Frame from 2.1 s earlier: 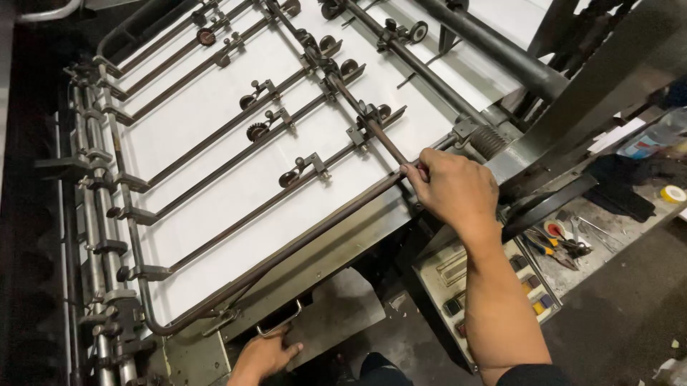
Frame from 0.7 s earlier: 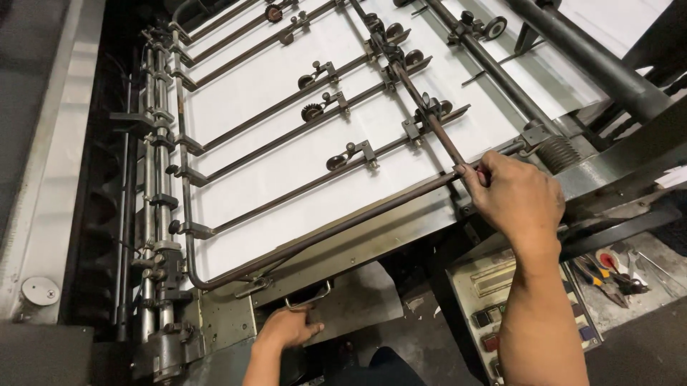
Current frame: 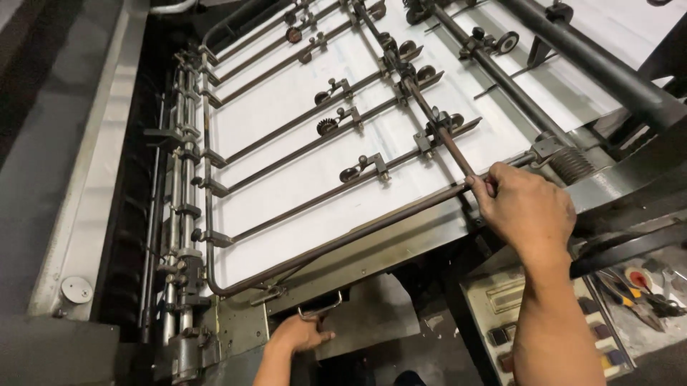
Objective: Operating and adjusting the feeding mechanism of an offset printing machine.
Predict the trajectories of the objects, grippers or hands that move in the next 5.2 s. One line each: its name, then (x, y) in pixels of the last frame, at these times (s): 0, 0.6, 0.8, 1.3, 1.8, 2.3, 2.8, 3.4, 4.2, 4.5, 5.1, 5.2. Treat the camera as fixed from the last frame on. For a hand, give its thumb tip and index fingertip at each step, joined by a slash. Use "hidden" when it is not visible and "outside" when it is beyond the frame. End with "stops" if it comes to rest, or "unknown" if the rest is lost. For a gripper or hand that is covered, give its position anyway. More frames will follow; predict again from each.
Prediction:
left hand: (332, 335)/(324, 315) (317, 343)/(305, 327) (315, 341)/(304, 321) (309, 341)/(306, 323) (415, 309)/(399, 303) outside outside outside outside outside outside outside
right hand: (472, 178)/(497, 185) (472, 190)/(484, 193) (471, 190)/(474, 190) (475, 190)/(470, 196) (484, 182)/(478, 186) (479, 173)/(480, 173) (457, 167)/(464, 180) (457, 159)/(464, 175) stops

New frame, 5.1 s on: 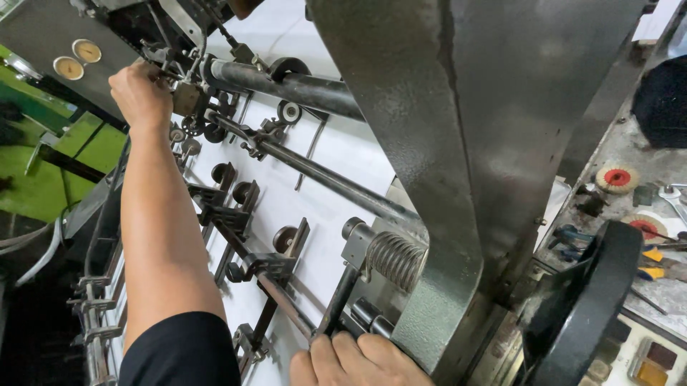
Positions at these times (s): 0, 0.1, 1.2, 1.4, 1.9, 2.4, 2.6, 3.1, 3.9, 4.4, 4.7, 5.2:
left hand: (153, 82)/(156, 69) (151, 81)/(157, 69) (96, 161)/(81, 141) (96, 168)/(81, 146) (106, 169)/(84, 158) (113, 186)/(99, 189) (113, 205)/(93, 210) (114, 291)/(78, 320) outside outside outside outside
right hand: (312, 355)/(328, 368) (310, 355)/(328, 367) outside outside outside outside outside outside outside outside (377, 381)/(412, 363) (377, 367)/(421, 361)

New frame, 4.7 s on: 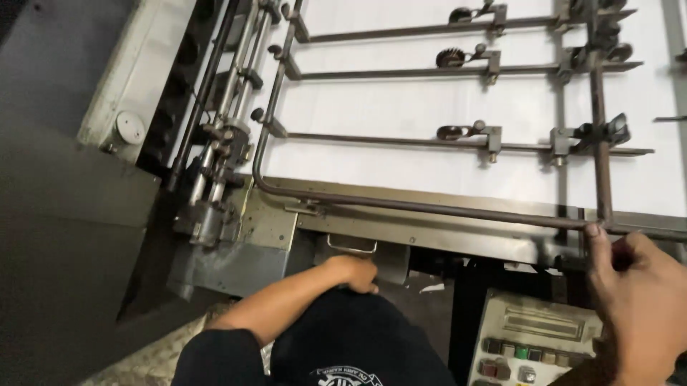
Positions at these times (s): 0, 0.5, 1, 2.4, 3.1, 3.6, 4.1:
left hand: (376, 296)/(363, 282) (380, 299)/(367, 287) (376, 288)/(366, 276) (376, 297)/(365, 284) (368, 298)/(362, 286) (366, 286)/(360, 280) (388, 289)/(371, 286)
right hand: (596, 245)/(611, 267) (603, 242)/(618, 273) (621, 232)/(624, 261) (632, 237)/(632, 269) (632, 243)/(629, 270) (626, 244)/(624, 271) (629, 245)/(622, 276)

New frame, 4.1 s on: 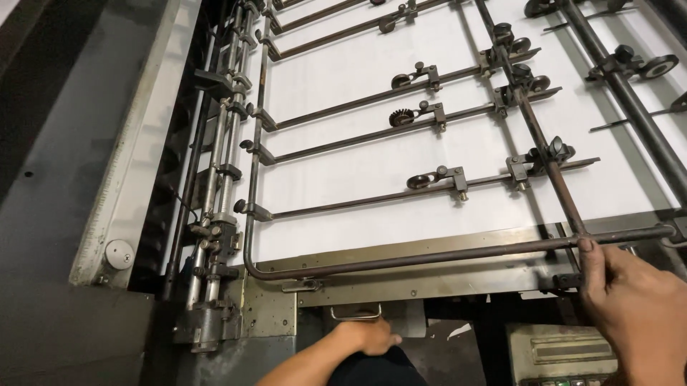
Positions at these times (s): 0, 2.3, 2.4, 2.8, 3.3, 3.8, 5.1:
left hand: (399, 341)/(383, 342) outside outside outside outside (371, 382)/(359, 376) (316, 350)/(300, 349)

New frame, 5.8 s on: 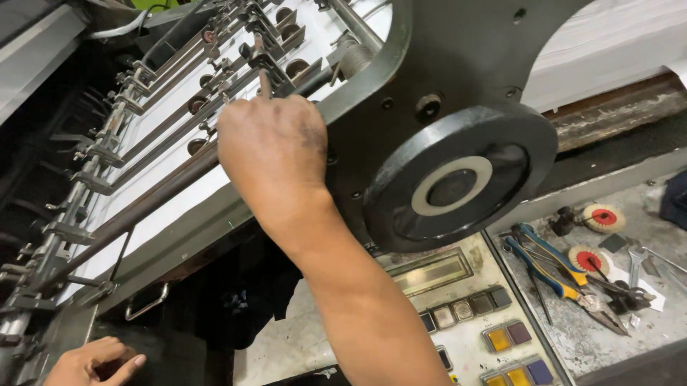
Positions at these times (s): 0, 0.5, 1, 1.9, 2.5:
left hand: (142, 360)/(132, 363) (145, 346)/(135, 348) (152, 349)/(144, 342) (258, 342)/(250, 333) (252, 343)/(253, 331)
right hand: (245, 120)/(247, 134) (234, 125)/(263, 129) (366, 158)/(377, 172) (269, 144)/(295, 160) (219, 108)/(242, 123)

